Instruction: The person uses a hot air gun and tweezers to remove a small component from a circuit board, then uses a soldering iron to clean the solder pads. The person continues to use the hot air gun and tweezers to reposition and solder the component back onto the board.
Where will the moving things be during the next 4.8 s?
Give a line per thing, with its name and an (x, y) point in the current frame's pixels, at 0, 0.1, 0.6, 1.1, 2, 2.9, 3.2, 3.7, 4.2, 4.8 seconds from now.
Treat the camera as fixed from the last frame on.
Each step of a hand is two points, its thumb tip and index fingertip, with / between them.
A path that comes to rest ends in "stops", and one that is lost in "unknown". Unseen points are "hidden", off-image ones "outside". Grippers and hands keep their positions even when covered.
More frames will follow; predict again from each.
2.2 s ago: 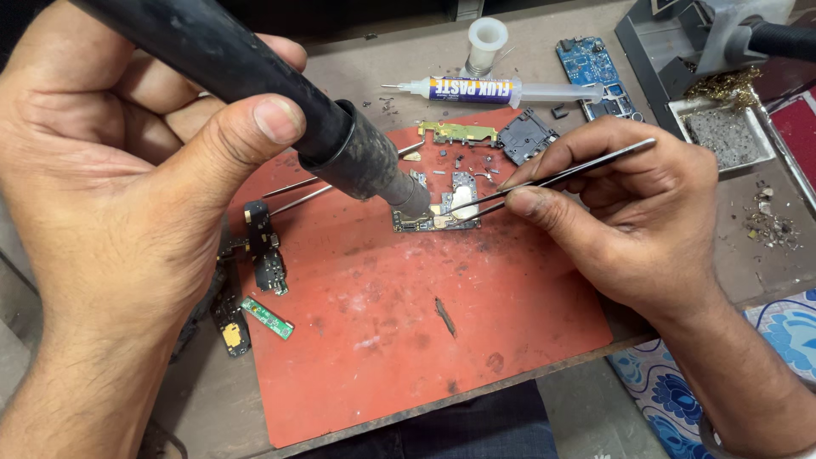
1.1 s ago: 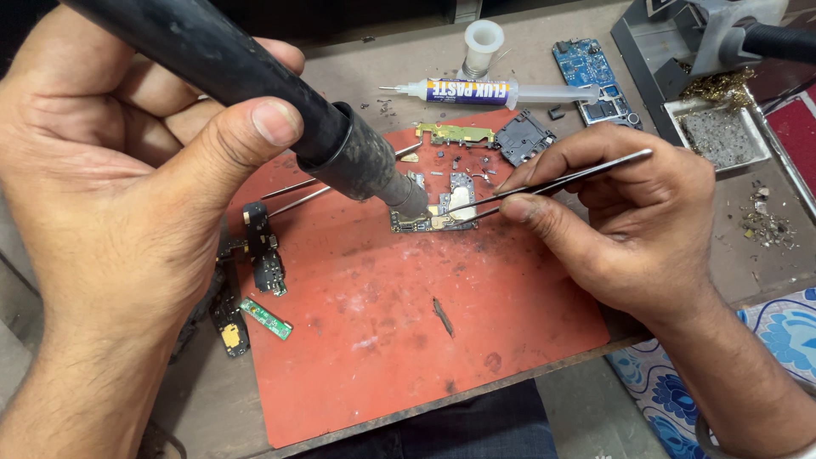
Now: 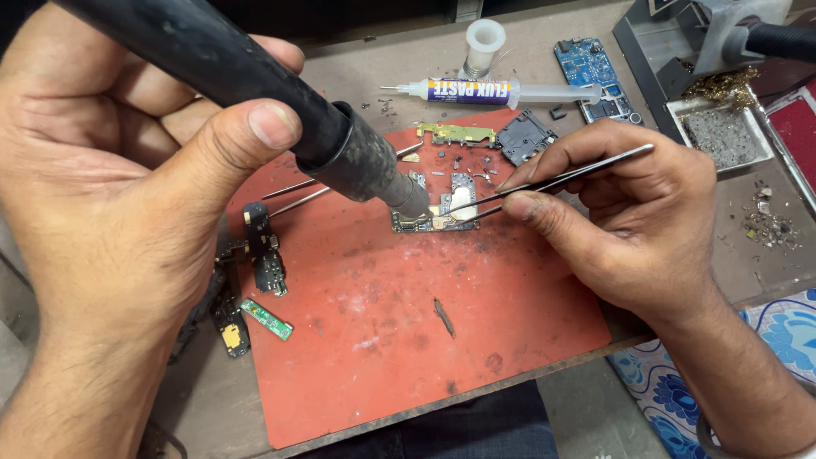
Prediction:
left hand: (275, 106)/(216, 44) (276, 100)/(208, 30) (283, 109)/(221, 48) (286, 109)/(231, 49) (285, 112)/(225, 53) (284, 112)/(221, 48) (284, 113)/(224, 54) (284, 110)/(222, 49) (292, 102)/(220, 33) (289, 101)/(213, 26)

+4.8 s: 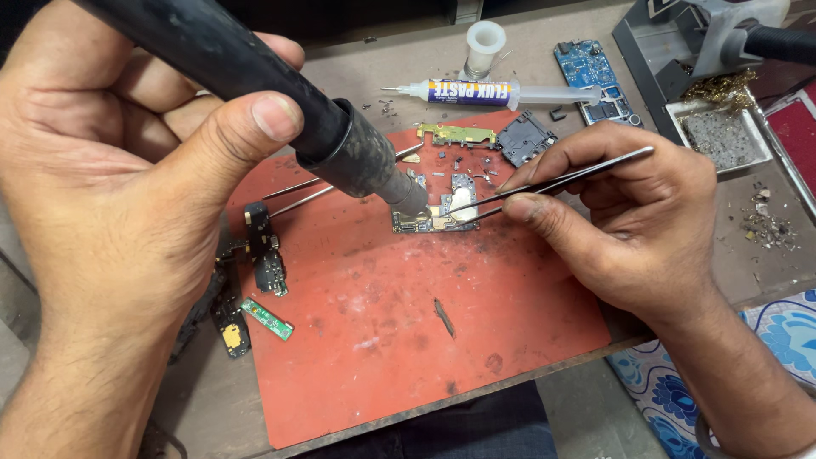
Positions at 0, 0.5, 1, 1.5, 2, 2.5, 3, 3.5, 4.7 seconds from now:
black hot air gun: (300, 106) (299, 105) (299, 107) (297, 106) (299, 109) (306, 122) stops
left hand: (289, 99)/(213, 25) (285, 97)/(208, 22) (287, 102)/(213, 29) (285, 101)/(212, 29) (283, 103)/(212, 31) (297, 116)/(233, 56) (299, 115)/(240, 59) (293, 117)/(233, 62) (292, 118)/(230, 56)

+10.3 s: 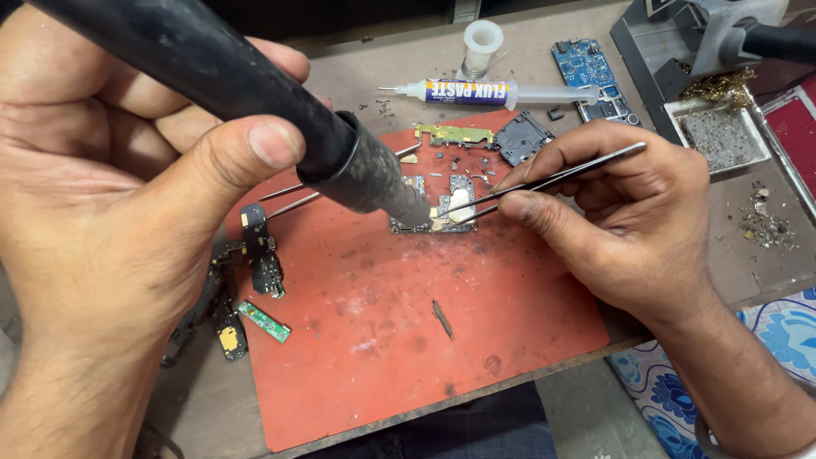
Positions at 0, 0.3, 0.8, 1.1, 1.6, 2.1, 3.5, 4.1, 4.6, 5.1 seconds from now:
black hot air gun: (298, 120) (294, 114) (295, 119) (293, 120) (294, 122) (293, 118) (274, 103) (283, 56) hidden hidden
metal tweezers: (542, 184) (541, 185) (541, 186) (541, 187) (542, 187) (544, 189) (597, 163) (556, 183) (564, 193) (564, 193)
blue-handled soldering iron: (797, 45) (797, 45) (797, 45) (797, 45) (797, 45) (797, 45) (797, 45) (797, 45) (797, 45) outside
left hand: (280, 119)/(219, 59) (280, 115)/(227, 65) (282, 121)/(229, 66) (290, 114)/(243, 71) (288, 119)/(238, 63) (285, 115)/(234, 54) (271, 103)/(210, 42) (287, 79)/(260, 3) unknown
right hand: (516, 198)/(533, 175) (514, 201)/(530, 175) (514, 199)/(531, 173) (515, 202)/(528, 176) (517, 198)/(531, 178) (516, 204)/(532, 168) (556, 175)/(581, 158) (526, 189)/(554, 184) (714, 95)/(747, 97) outside

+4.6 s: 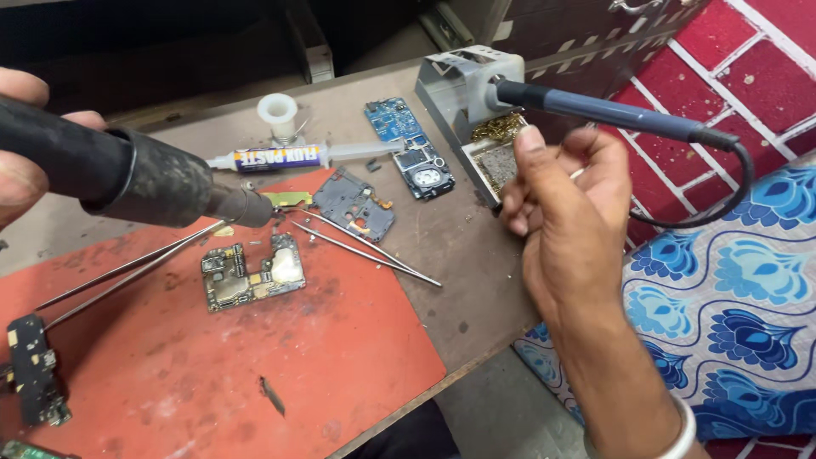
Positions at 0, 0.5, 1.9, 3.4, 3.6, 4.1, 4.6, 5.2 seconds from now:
black hot air gun: hidden hidden hidden hidden hidden hidden (109, 173) (110, 190)
blue-handled soldering iron: (587, 110) (715, 86) (645, 143) (648, 155) (664, 152) (705, 170) (590, 199) (486, 261)
right hand: (534, 137)/(565, 135) (653, 68)/(650, 79) (560, 99)/(557, 112) (572, 120)/(564, 126) (583, 115)/(570, 127) (640, 120)/(624, 145) (516, 181)/(504, 152) (405, 271)/(407, 256)

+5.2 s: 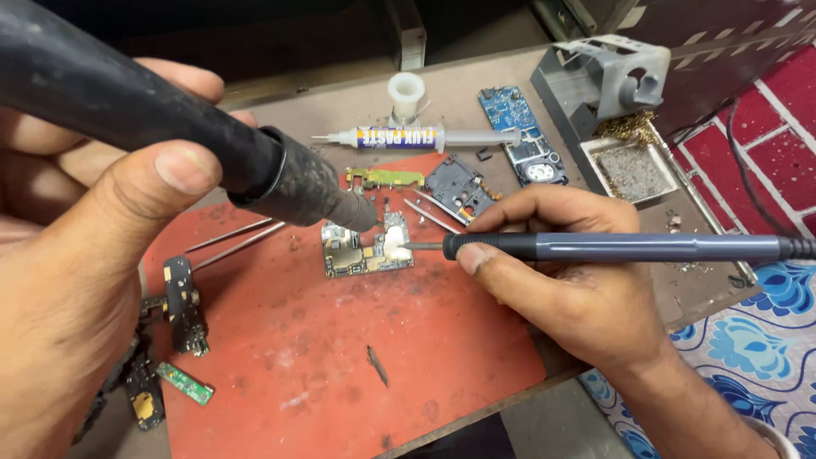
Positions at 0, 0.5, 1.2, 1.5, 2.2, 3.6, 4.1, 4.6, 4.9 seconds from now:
black hot air gun: (204, 140) (186, 148) (188, 165) (184, 173) (177, 167) (184, 173) stops
blue-handled soldering iron: (587, 247) (558, 266) (557, 271) (558, 270) (556, 277) stops
left hand: (212, 156)/(197, 98) (192, 160)/(172, 99) (188, 179)/(176, 116) (192, 186)/(185, 127) (185, 184)/(173, 135) (182, 186)/(161, 142) (191, 185)/(184, 128) (188, 184)/(180, 131) (192, 183)/(184, 125)
right hand: (474, 254)/(475, 238) (447, 272)/(447, 251) (452, 266)/(449, 256) stops

